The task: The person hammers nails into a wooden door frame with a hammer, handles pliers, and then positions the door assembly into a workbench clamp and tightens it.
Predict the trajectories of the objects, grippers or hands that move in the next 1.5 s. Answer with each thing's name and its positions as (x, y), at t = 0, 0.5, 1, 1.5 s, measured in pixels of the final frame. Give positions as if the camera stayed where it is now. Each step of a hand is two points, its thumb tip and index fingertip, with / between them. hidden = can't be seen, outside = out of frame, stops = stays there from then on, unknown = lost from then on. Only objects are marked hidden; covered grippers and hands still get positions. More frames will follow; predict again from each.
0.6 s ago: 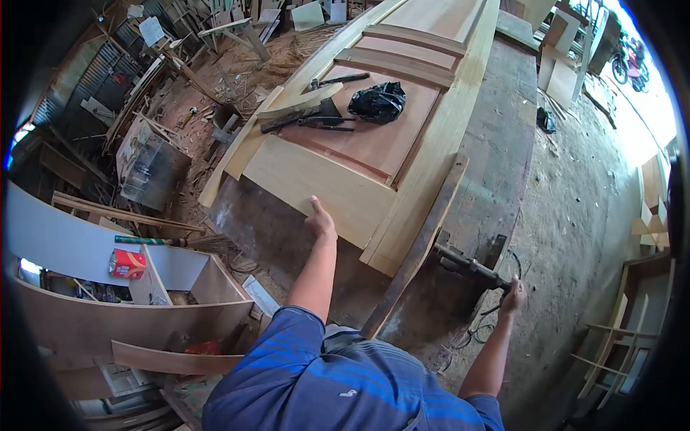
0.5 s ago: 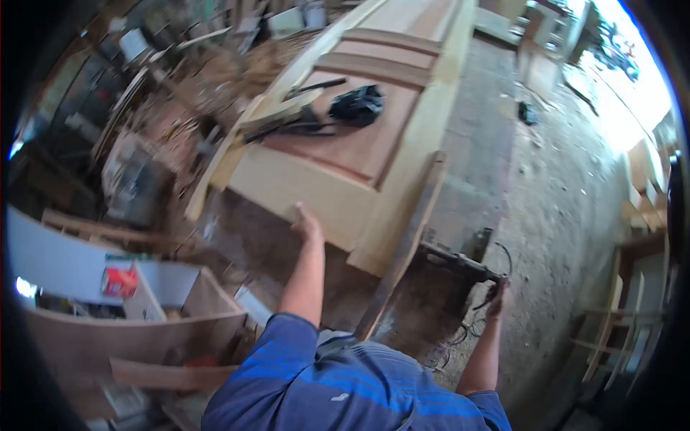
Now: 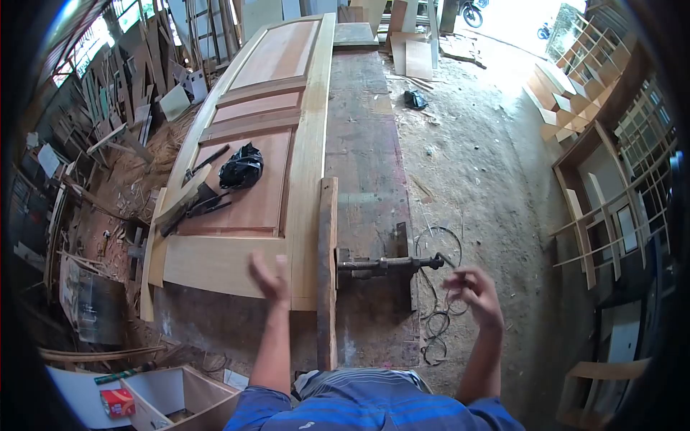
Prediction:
metal clamp crank handle: (448, 264) (438, 240) (439, 291) (443, 232)
left hand: (284, 258)/(252, 251) (353, 270)/(323, 237) stops
right hand: (460, 288)/(458, 269) (434, 202)/(436, 195) (440, 307)/(428, 315) (461, 207)/(459, 205)

